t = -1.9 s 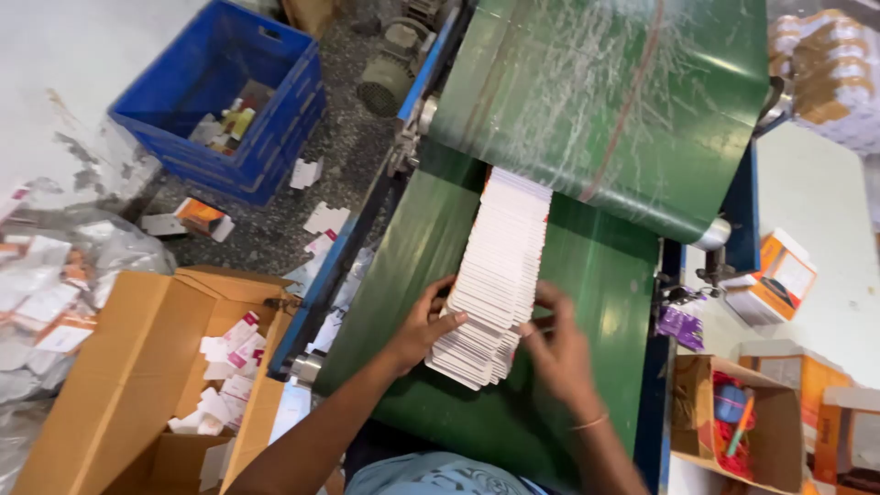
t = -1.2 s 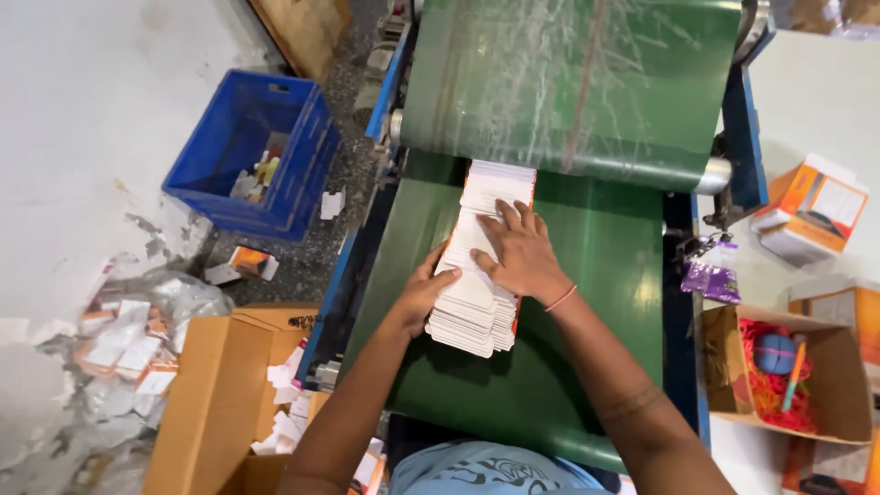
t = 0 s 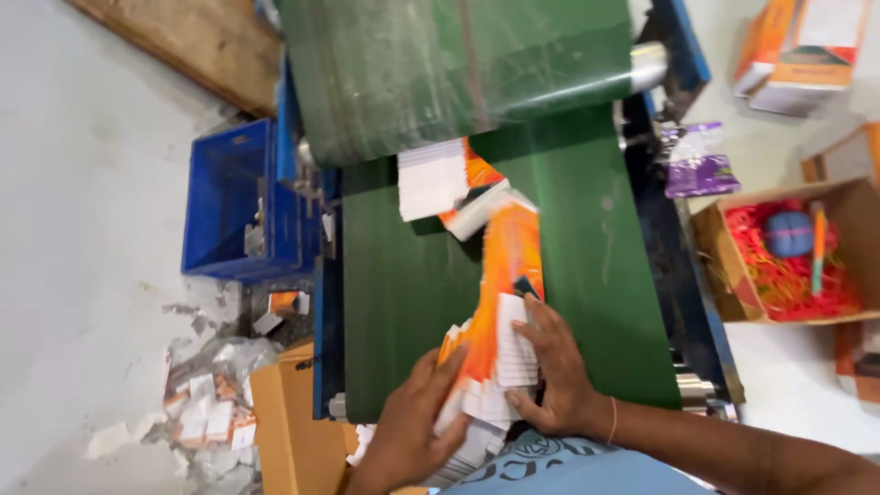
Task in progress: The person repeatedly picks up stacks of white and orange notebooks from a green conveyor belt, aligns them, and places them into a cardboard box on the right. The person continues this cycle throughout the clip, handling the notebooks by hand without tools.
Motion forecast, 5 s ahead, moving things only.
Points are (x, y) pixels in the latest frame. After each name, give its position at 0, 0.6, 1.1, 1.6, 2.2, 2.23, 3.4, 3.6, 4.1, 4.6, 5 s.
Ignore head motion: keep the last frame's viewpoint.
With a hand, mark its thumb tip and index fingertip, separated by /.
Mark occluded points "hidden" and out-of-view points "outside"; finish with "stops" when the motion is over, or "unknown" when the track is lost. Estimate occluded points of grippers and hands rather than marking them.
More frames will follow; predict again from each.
stack of white and orange flat cartons: (492, 337) (547, 181) (555, 177) (573, 189) (552, 301) (553, 319) (677, 449) (671, 445) (620, 387) (561, 380) (569, 358)
left hand: (466, 421)/(459, 343) (548, 256)/(518, 176) (555, 248)/(523, 157) (570, 267)/(524, 161) (523, 323)/(527, 297) (525, 335)/(528, 305) (780, 304)/(776, 301) (769, 288)/(785, 290) (588, 368)/(599, 353) (543, 382)/(542, 345) (477, 323)/(503, 318)
right hand: (509, 386)/(513, 320) (564, 251)/(579, 164) (558, 248)/(570, 173) (549, 223)/(592, 126) (594, 333)/(605, 248) (591, 347)/(602, 269) (735, 494)/(687, 423) (731, 490)/(680, 422) (660, 424)/(620, 377) (609, 399)/(555, 368) (622, 386)/(570, 357)

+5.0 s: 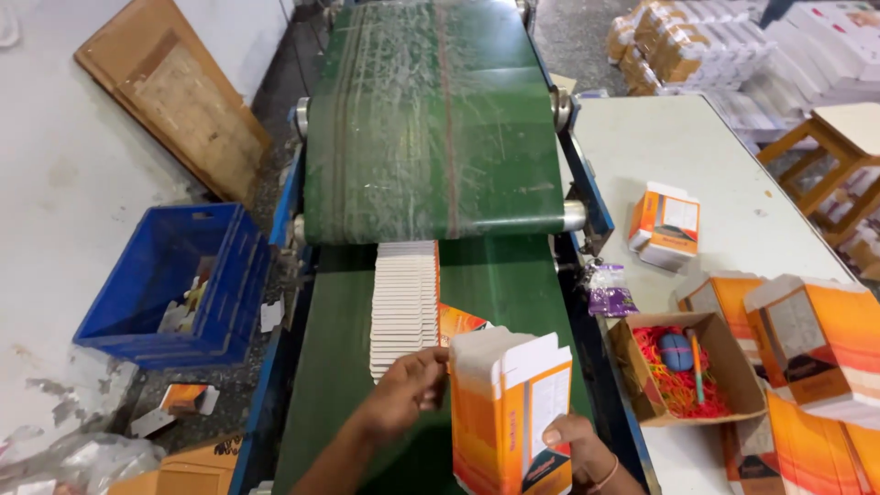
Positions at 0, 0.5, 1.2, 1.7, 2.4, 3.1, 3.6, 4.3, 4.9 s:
stack of white and orange flat cartons: (510, 410) (484, 438) (497, 353) (505, 360) (523, 377) (506, 375) (564, 403) outside hidden
left hand: (436, 366)/(457, 365) (438, 404)/(476, 384) (461, 396)/(437, 411) (450, 394)/(424, 327) (493, 410)/(469, 327) (492, 408)/(469, 332) (483, 400)/(470, 333) outside/(580, 477) (540, 483)/(550, 467)
right hand: (554, 431)/(510, 411) (500, 459)/(482, 383) (513, 358)/(498, 343) (524, 397)/(534, 328) (594, 370)/(583, 330) (529, 412)/(538, 350) (586, 457)/(616, 387) outside outside

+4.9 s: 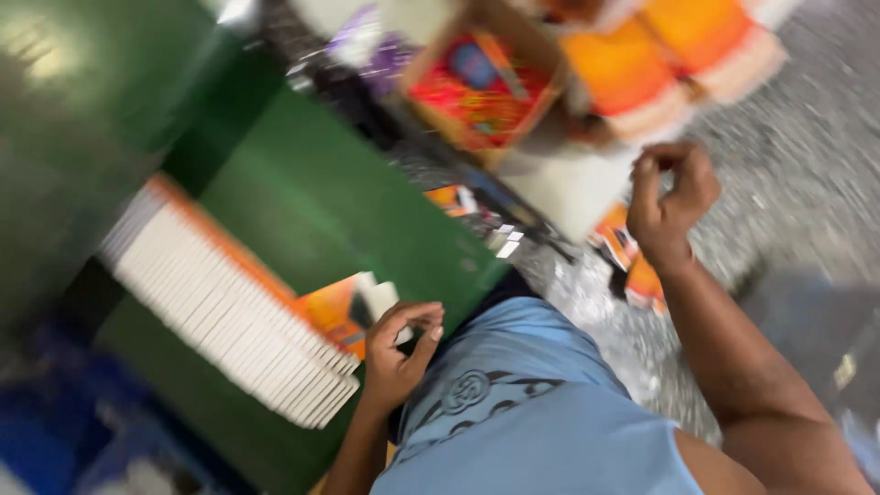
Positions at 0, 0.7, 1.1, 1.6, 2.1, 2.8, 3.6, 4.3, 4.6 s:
stack of white and orange flat cartons: (231, 302) (262, 318) (307, 304) (290, 276) (268, 256) (265, 270) (257, 264) (264, 259) (266, 264)
left hand: (435, 325)/(433, 304) (296, 448)/(257, 444) (335, 433)/(283, 425) (288, 356)/(274, 343) (203, 304)/(194, 287) (191, 331)/(175, 307) (185, 330)/(155, 309) (203, 324)/(157, 304) (218, 331)/(170, 310)
right hand: (649, 156)/(649, 160) (337, 415)/(287, 357) (371, 363)/(365, 324) (307, 314)/(306, 259) (218, 299)/(179, 243) (221, 318)/(182, 257) (218, 315)/(184, 255) (162, 319)/(122, 280) (182, 317)/(142, 279)

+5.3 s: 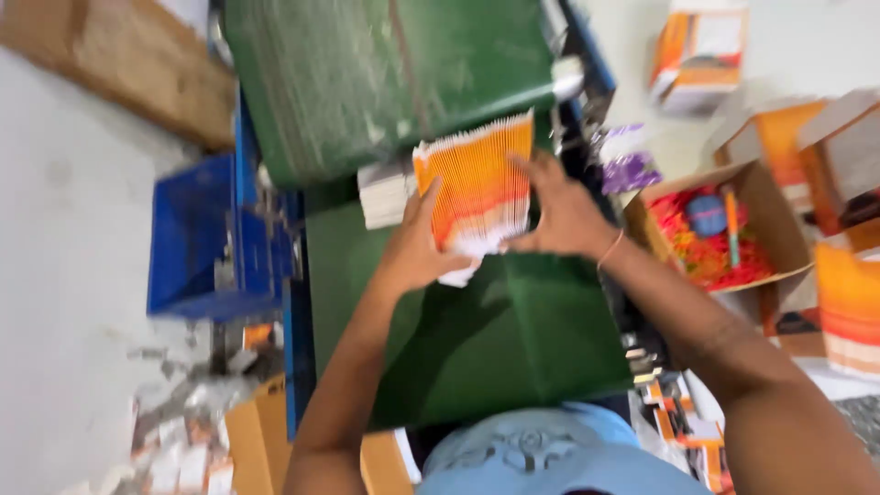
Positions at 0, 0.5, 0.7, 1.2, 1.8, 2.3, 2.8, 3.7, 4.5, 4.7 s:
stack of white and orange flat cartons: (474, 197) (480, 191) (479, 191) (483, 190) (497, 331) (599, 372) (630, 429) (630, 401) (459, 386) (448, 390)
left hand: (470, 262)/(430, 180) (487, 258)/(449, 173) (494, 259)/(439, 173) (492, 256)/(433, 176) (472, 336)/(476, 314) (545, 250)/(548, 256) (712, 304)/(727, 307) (573, 319)/(582, 312) (366, 422)/(386, 318) (386, 378)/(420, 345)
right hand: (504, 247)/(516, 152) (495, 259)/(484, 183) (492, 255)/(484, 180) (459, 211)/(517, 130) (534, 343)/(525, 290) (633, 395)/(605, 344) (684, 471)/(636, 398) (671, 441)/(628, 378) (492, 420)/(461, 320) (479, 415)/(461, 326)

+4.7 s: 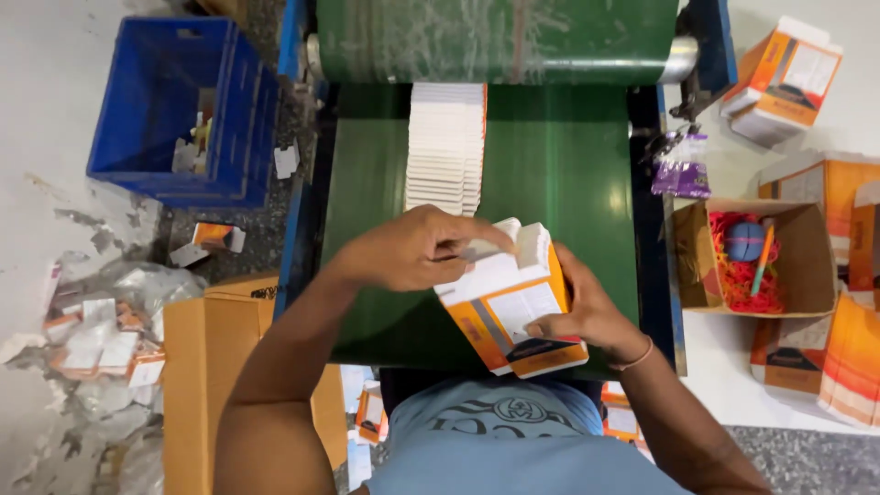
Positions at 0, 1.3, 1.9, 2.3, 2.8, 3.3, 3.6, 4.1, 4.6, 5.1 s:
stack of white and orange flat cartons: (513, 300) (530, 232) (538, 160) (553, 146) (623, 341) outside outside hidden hidden hidden
stack of white and orange flat cartons: (445, 148) (445, 148) (445, 148) (445, 148) (445, 148) (445, 148) (445, 148) (445, 148) (445, 148) (448, 197)
left hand: (463, 274)/(505, 249) (535, 323)/(517, 214) (529, 244)/(516, 165) (541, 271)/(508, 177) (594, 358)/(606, 321) (675, 467)/(700, 440) (669, 460)/(693, 439) (645, 442)/(670, 419) (383, 287)/(370, 266) (425, 219)/(419, 203)
right hand: (533, 331)/(526, 246) (514, 275)/(583, 181) (530, 237)/(557, 156) (513, 179)/(604, 94) (660, 384)/(679, 317) outside outside outside (476, 286)/(479, 249) (446, 222)/(469, 180)

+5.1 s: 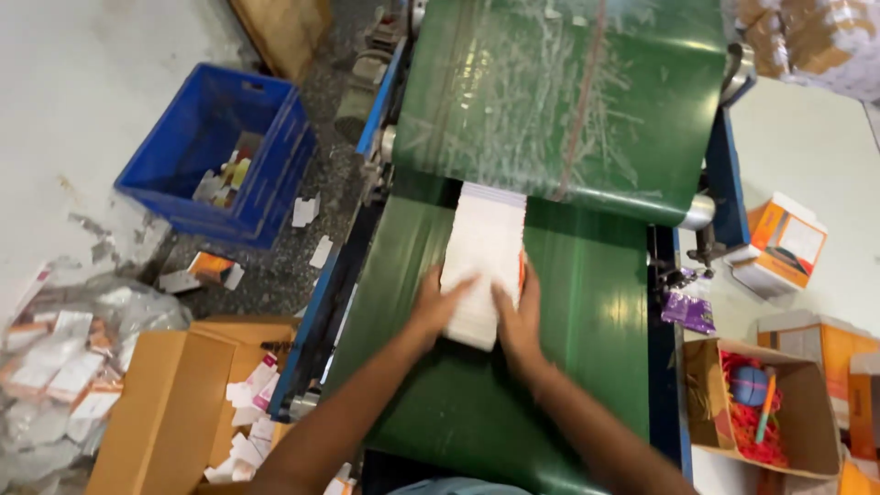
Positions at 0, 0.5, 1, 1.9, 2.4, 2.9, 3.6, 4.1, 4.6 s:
stack of white and orange flat cartons: (483, 267) (480, 251) (482, 253) (479, 250) (482, 250) stops
left hand: (476, 280)/(467, 265) (470, 239)/(453, 212) (470, 243)/(455, 215) (468, 248)/(452, 217) (470, 251)/(453, 218) (470, 256)/(455, 219) (465, 268)/(449, 232) stops
right hand: (498, 286)/(522, 256) (496, 245)/(526, 214) (496, 250)/(525, 221) (494, 253)/(523, 221) (496, 255)/(525, 223) (496, 258)/(524, 226) (493, 269)/(520, 237) stops

